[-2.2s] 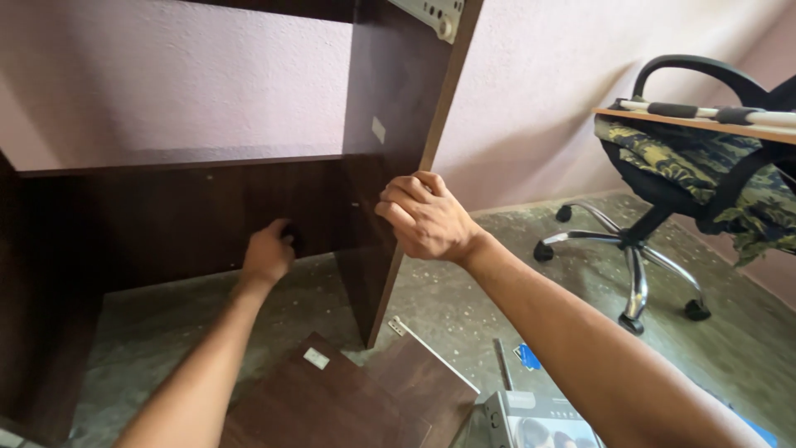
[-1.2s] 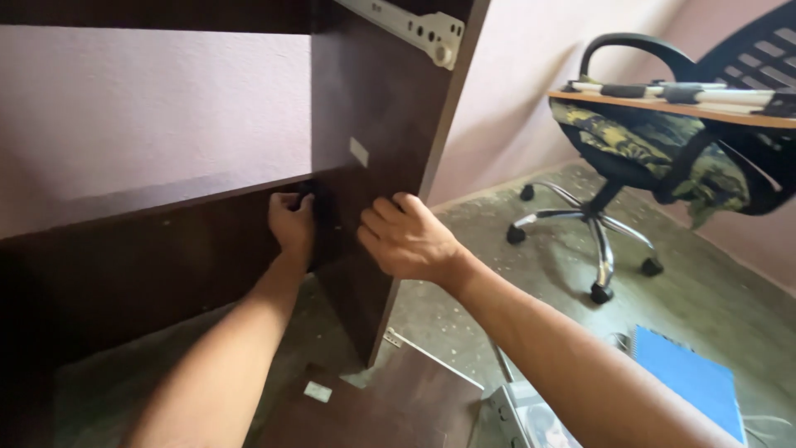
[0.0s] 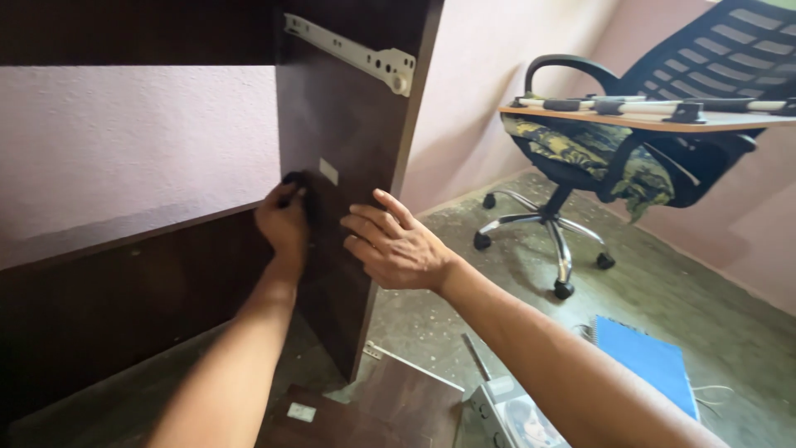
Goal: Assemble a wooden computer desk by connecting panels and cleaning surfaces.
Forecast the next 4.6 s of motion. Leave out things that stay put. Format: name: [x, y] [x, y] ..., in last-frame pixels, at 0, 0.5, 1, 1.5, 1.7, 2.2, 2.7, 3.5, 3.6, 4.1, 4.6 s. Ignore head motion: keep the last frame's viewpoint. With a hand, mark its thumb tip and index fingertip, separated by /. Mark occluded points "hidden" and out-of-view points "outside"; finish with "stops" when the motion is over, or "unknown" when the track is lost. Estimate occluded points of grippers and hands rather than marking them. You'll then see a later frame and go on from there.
black cleaning cloth: [296, 185] [292, 184] [368, 203] [342, 131] [353, 130] [390, 180] [377, 261] [325, 276] [314, 268] [301, 231] [296, 291]
left hand: [302, 191]/[294, 188] [298, 190]/[292, 184] [372, 224]/[365, 212] [346, 139]/[341, 130] [363, 141]/[359, 127] [398, 202]/[396, 190] [388, 293]/[381, 262] [327, 281]/[316, 266] [318, 275]/[306, 258] [306, 240]/[294, 213] [296, 298]/[292, 287]
right hand: [368, 263]/[351, 243] [396, 261]/[370, 238] [429, 242]/[418, 214] [442, 221]/[437, 180] [443, 217]/[441, 175] [431, 257]/[420, 226] [417, 302]/[395, 291] [357, 297]/[352, 281] [355, 296]/[355, 284] [354, 307]/[349, 296] [376, 338]/[354, 323]

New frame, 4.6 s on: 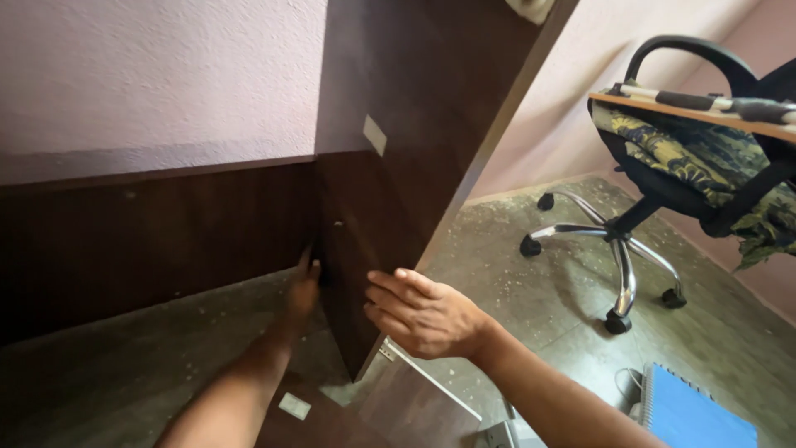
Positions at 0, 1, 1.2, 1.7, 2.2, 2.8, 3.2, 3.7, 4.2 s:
black cleaning cloth: [316, 253] [316, 264] [326, 288] [345, 320] [368, 349] [214, 341] [177, 342] [198, 321] [205, 323]
left hand: [315, 260]/[313, 248] [316, 265]/[317, 250] [319, 274]/[331, 269] [342, 322]/[333, 318] [359, 333]/[359, 312] [227, 316]/[228, 288] [196, 289]/[189, 272] [180, 268]/[176, 260] [170, 314]/[169, 267]
right hand: [393, 328]/[372, 305] [412, 355]/[389, 341] [416, 355]/[396, 340] [458, 374]/[435, 358] [430, 420]/[411, 402] [314, 377]/[287, 363] [215, 340]/[229, 312] [217, 299]/[223, 294] [217, 291]/[219, 301]

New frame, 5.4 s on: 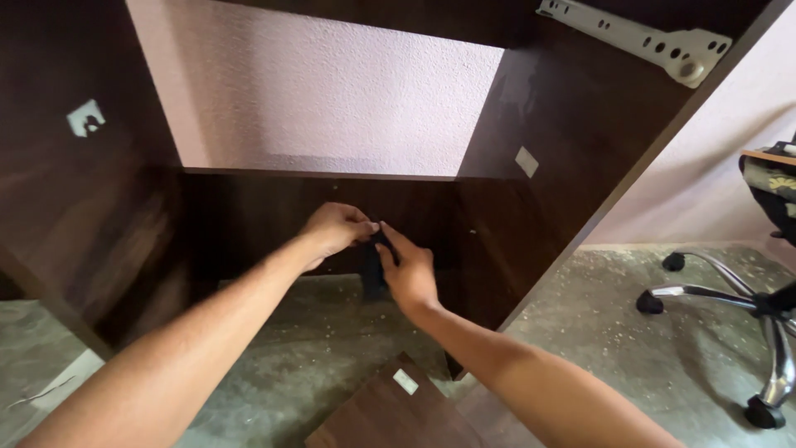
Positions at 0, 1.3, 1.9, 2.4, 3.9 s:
black cleaning cloth: [377, 261] [415, 248] [407, 244] [399, 207] [361, 199]
left hand: [375, 226]/[369, 233] [332, 226]/[336, 173] [321, 220]/[335, 177] [318, 224]/[338, 180] [272, 228]/[283, 177]
right hand: [377, 253]/[384, 228] [397, 230]/[430, 236] [379, 201]/[415, 212] [361, 209]/[400, 197] [337, 238]/[345, 201]

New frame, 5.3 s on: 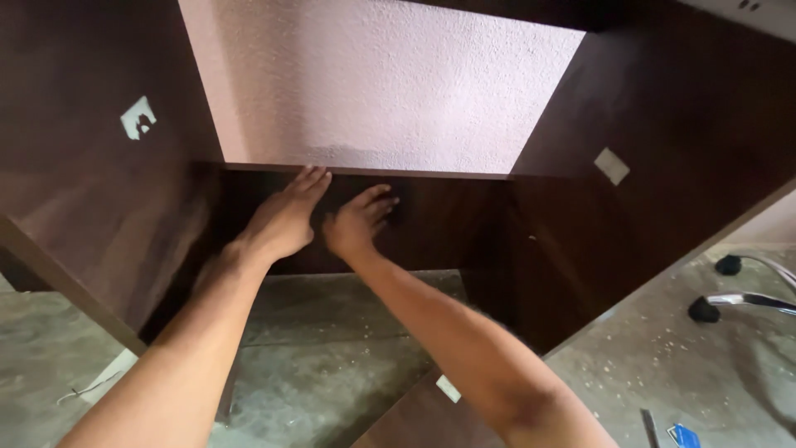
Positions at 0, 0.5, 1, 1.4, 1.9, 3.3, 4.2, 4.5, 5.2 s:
black cleaning cloth: [379, 205] [407, 172] [320, 180] [383, 180] [386, 269] [349, 248] [343, 186] [331, 187] [331, 245]
left hand: [296, 225]/[325, 172] [293, 223]/[293, 167] [290, 238]/[288, 184] [290, 251]/[296, 203] [293, 274]/[300, 225] [233, 322]/[235, 300] [226, 310]/[222, 278] [222, 306]/[222, 273] [227, 299]/[220, 269]
right hand: [325, 213]/[388, 187] [365, 230]/[388, 171] [346, 225]/[319, 188] [392, 220]/[374, 188] [397, 270]/[377, 259] [340, 244]/[348, 214] [358, 194]/[332, 177] [344, 217]/[318, 186] [344, 263]/[326, 247]

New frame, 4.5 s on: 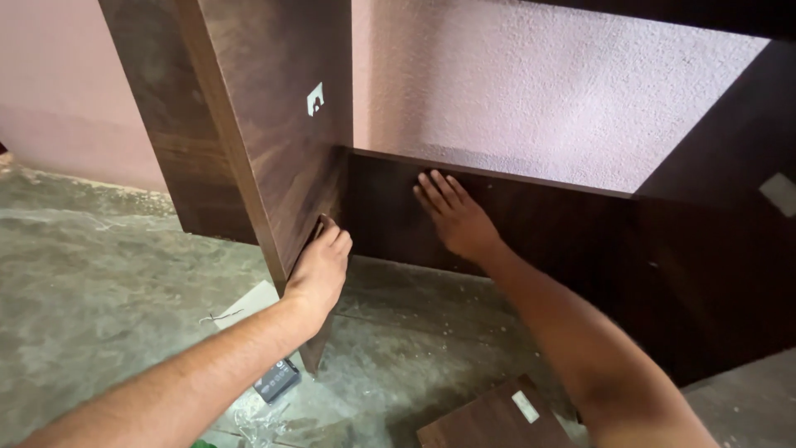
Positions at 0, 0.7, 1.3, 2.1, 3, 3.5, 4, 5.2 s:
black cleaning cloth: [432, 189] [416, 247] [357, 161] [362, 233] [393, 216] [400, 169] [450, 170] [435, 199]
left hand: [324, 278]/[328, 249] [328, 272]/[327, 245] [323, 271]/[325, 240] [306, 278]/[322, 243] [311, 283]/[329, 250] [337, 279]/[345, 248] [348, 271]/[342, 255] [342, 290]/[340, 264]
right hand: [438, 219]/[419, 187] [425, 266]/[411, 248] [369, 176]/[360, 157] [377, 259]/[369, 241] [397, 246]/[384, 225] [402, 217]/[397, 179] [429, 197]/[445, 159] [436, 227]/[433, 213]

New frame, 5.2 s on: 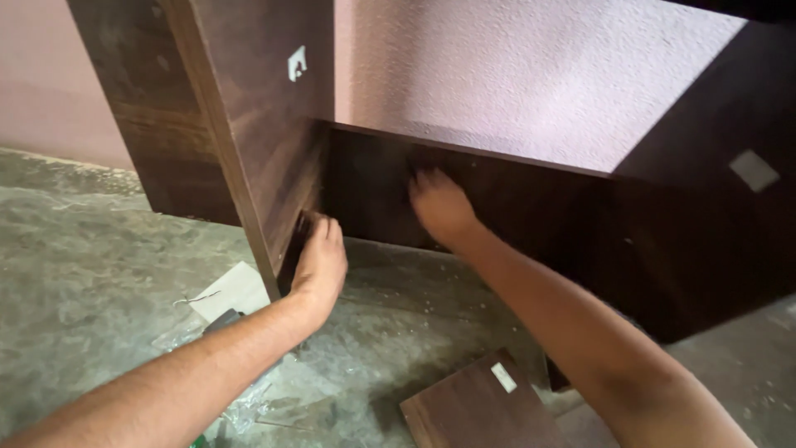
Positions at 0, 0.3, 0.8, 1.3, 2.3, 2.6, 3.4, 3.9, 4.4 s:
black cleaning cloth: [420, 171] [449, 263] [448, 272] [423, 253] [442, 252] [502, 264] [536, 281] [508, 291] [470, 304]
left hand: [327, 264]/[323, 237] [341, 281]/[338, 260] [368, 286]/[364, 275] [363, 284]/[359, 272] [382, 289]/[375, 276] [398, 295]/[391, 283] [403, 309]/[401, 294] [417, 325]/[417, 309] [407, 308]/[409, 287]
right hand: [422, 200]/[418, 186] [457, 267]/[453, 261] [447, 272]/[445, 272] [409, 252]/[409, 248] [434, 253]/[436, 251] [491, 256]/[492, 248] [522, 309]/[524, 307] [520, 358]/[523, 359] [484, 308]/[482, 310]

